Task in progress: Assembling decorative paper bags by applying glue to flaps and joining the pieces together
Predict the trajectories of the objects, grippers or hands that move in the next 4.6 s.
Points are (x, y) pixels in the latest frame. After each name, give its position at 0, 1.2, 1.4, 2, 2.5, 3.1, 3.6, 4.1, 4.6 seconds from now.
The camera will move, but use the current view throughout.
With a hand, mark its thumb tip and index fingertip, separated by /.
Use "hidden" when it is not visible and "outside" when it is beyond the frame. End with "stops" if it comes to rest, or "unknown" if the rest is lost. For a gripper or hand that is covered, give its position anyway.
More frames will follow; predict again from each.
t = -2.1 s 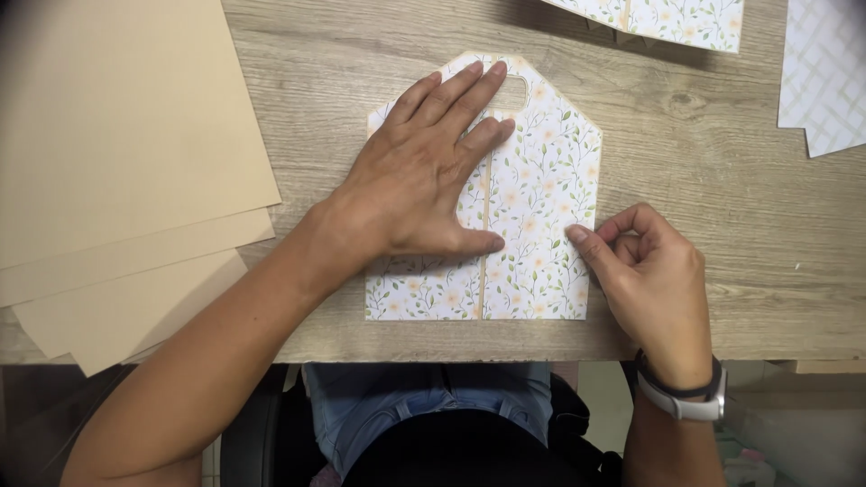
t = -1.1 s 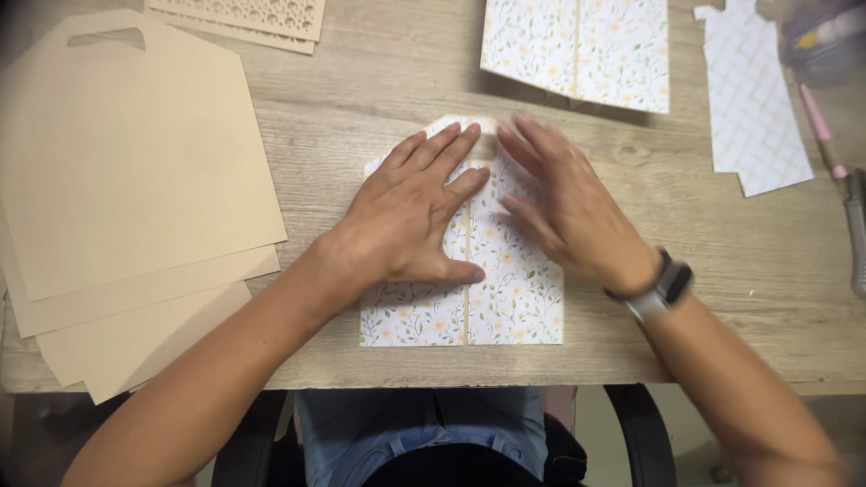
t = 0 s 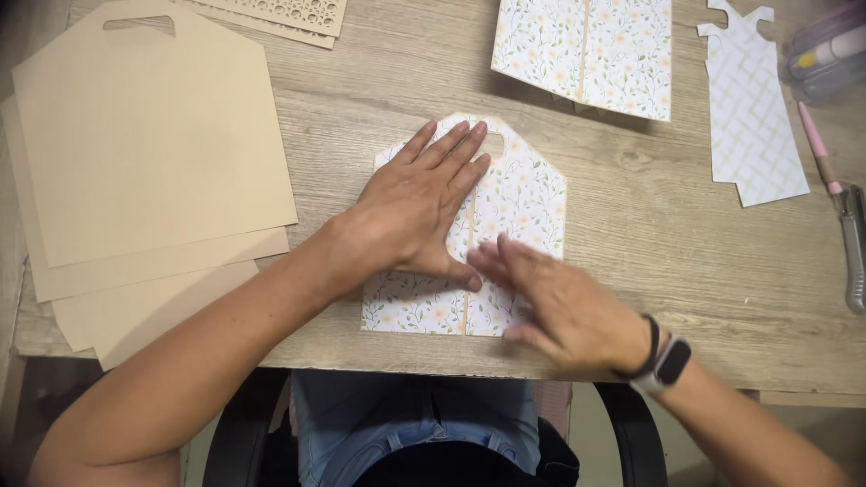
left hand: (483, 293)/(491, 154) (520, 326)/(537, 196) (512, 346)/(534, 195) (518, 346)/(563, 278) (507, 342)/(556, 338) (462, 148)/(491, 153) (480, 156)/(498, 137) (490, 180)/(503, 133) (505, 250)/(508, 131)
right hand: (507, 334)/(503, 241) (546, 262)/(589, 168) (545, 270)/(570, 172) (645, 316)/(652, 231) (505, 211)/(537, 110) (509, 177)/(546, 84) (515, 210)/(554, 118) (516, 222)/(552, 129) (494, 323)/(505, 225)

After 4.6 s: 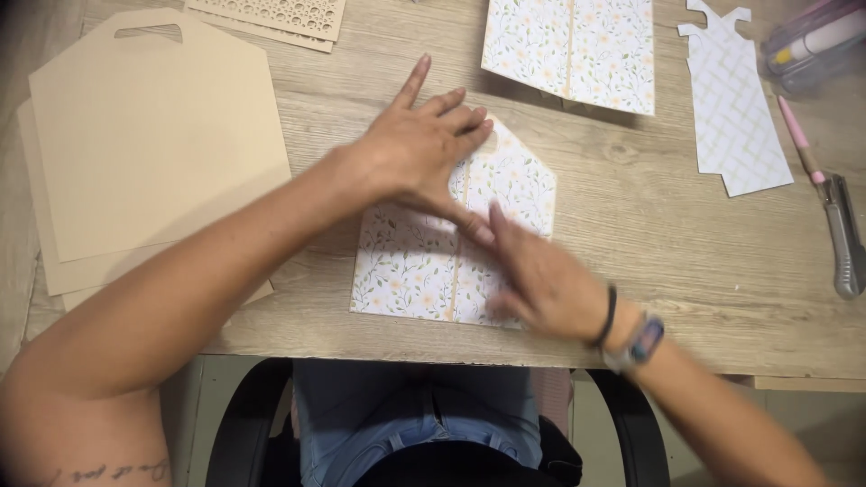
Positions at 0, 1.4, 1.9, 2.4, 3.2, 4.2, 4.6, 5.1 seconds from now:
floral bag-shaped panel: (459, 227) (459, 227) (517, 165) (566, 23) (574, 24) stops
kraft bag-shaped panel: (156, 135) (156, 135) (156, 135) (156, 135) (168, 132) (490, 153) (533, 163) (494, 234)
left hand: (497, 236)/(498, 125) (353, 240)/(328, 184) (467, 183)/(458, 104) outside (184, 214)/(12, 147) (467, 242)/(455, 145) (480, 267)/(495, 154) (478, 72)/(500, 97)
right hand: (486, 302)/(494, 206) (601, 289)/(589, 236) (626, 209)/(682, 123) (639, 45)/outside (283, 139)/(300, 101) (468, 243)/(450, 170) (475, 288)/(494, 200) (496, 285)/(481, 264)

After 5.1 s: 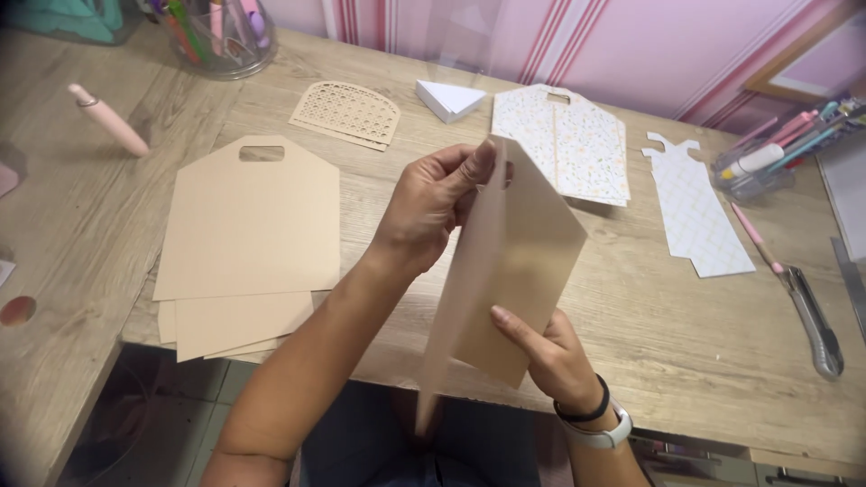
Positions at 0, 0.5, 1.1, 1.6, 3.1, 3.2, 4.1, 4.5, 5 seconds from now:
white plaid paper half-panel: (704, 211) (704, 211) (704, 211) (726, 201) (421, 184) (418, 187) (412, 191) (415, 188) (429, 191)
white glue bottle with yellow tip: (754, 161) (754, 161) (754, 161) (754, 161) (545, 300) (530, 293) (483, 321) (475, 310) (475, 269)
left hand: (487, 150)/(501, 168) (466, 271)/(430, 185) (433, 288)/(422, 236) (434, 281)/(423, 231) (396, 225)/(458, 179) (395, 226)/(456, 176) (405, 236)/(457, 171) (411, 241)/(459, 173) (424, 264)/(473, 193)
right hand: (499, 315)/(487, 301) (530, 311)/(576, 250) (688, 242)/(739, 214) (770, 223)/(777, 226) (554, 312)/(567, 298) (539, 297)/(547, 292) (487, 331)/(503, 318) (479, 321)/(497, 304) (481, 274)/(498, 262)

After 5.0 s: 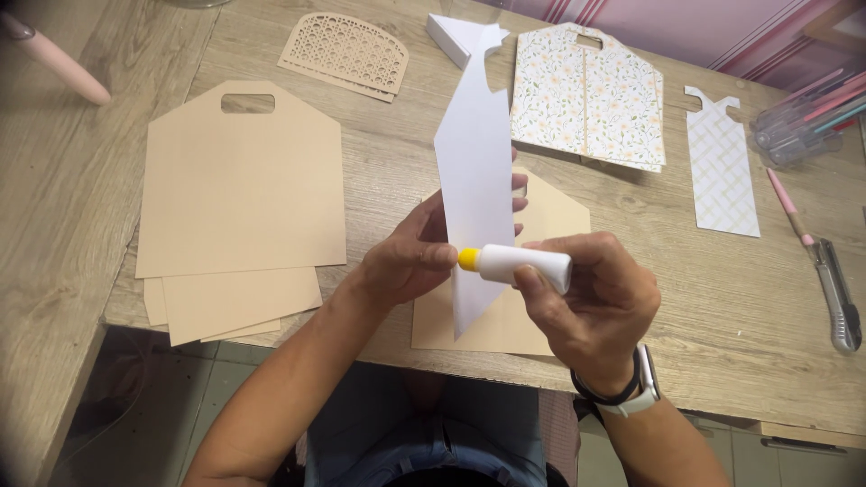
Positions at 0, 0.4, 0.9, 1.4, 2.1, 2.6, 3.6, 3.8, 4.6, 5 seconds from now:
white plaid paper half-panel: (476, 179) (490, 190) (497, 217) (499, 224) (501, 223) (499, 223) (491, 213) (487, 208) (474, 186) (467, 179)
white glue bottle with yellow tip: (517, 265) (523, 221) (560, 155) (621, 82) (626, 75) (625, 85) (597, 156) (589, 176) (568, 253) (566, 280)
left hand: (459, 261)/(506, 166) (463, 286)/(533, 204) (471, 296)/(530, 212) (468, 306)/(534, 216) (469, 305)/(534, 213) (467, 303)/(534, 209) (464, 303)/(531, 194) (464, 296)/(527, 198) (456, 264)/(511, 179) (451, 250)/(506, 168)
right hand: (521, 269)/(541, 255) (528, 227)/(555, 217) (565, 153)/(590, 152) (636, 71)/(654, 99) (650, 63)/(662, 94) (647, 70)/(660, 101) (612, 145)/(628, 165) (603, 167)/(618, 186) (578, 247)/(590, 263) (572, 278)/(584, 287)

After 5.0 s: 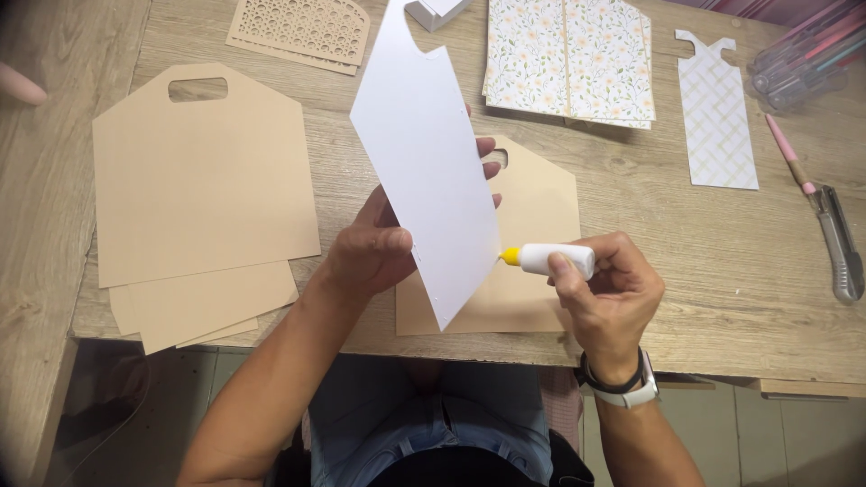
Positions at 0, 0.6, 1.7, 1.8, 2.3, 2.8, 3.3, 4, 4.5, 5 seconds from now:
white plaid paper half-panel: (428, 160) (435, 155) (499, 141) (511, 151) (538, 250) (537, 257) (536, 262) (528, 238) stops
white glue bottle with yellow tip: (548, 258) outside (805, 86) stops
left hand: (412, 242)/(473, 143) (427, 251)/(463, 142) (581, 215)/(416, 87) (589, 228)/(428, 86) (467, 214)/(473, 165) (470, 224)/(477, 164) (472, 220)/(485, 160) (493, 201)/(486, 141) stops
right hand: (554, 255)/(569, 263) outside (564, 219)/(572, 238) (575, 223)/(589, 230) (590, 281)/(585, 290) (588, 279)/(586, 291) (583, 283)/(581, 297) (577, 283)/(578, 295) stops

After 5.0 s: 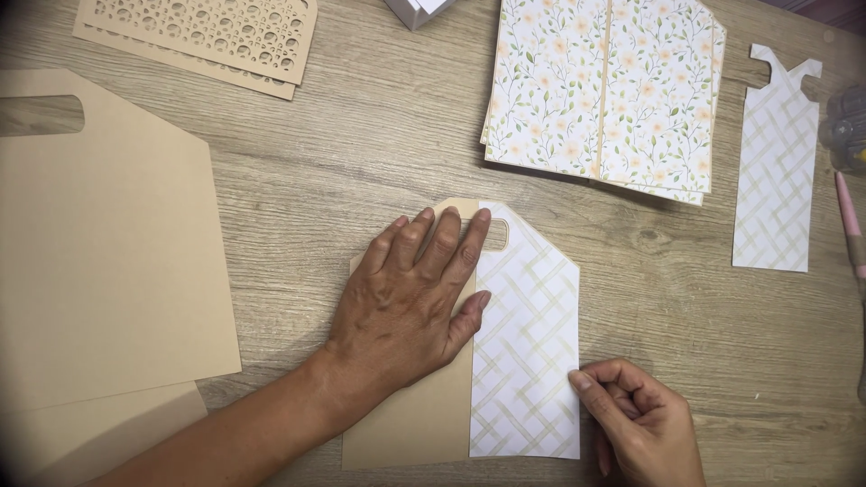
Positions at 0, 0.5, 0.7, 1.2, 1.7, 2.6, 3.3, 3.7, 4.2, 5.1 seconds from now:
left hand: (487, 294)/(482, 215) (486, 295)/(483, 212) (486, 296)/(483, 213) (488, 297)/(484, 214) (482, 298)/(479, 217) (489, 353)/(495, 281) (471, 456)/(493, 267) (471, 448)/(497, 288) (500, 410)/(494, 286) (498, 413)/(493, 288)
right hand: (576, 378)/(576, 394) (576, 380)/(575, 395) (575, 379)/(575, 397) (572, 377)/(578, 400) (605, 372)/(645, 357) (483, 371)/(545, 230) outside/(517, 478) outside/(604, 459) (530, 311)/(562, 229) (520, 299)/(541, 223)

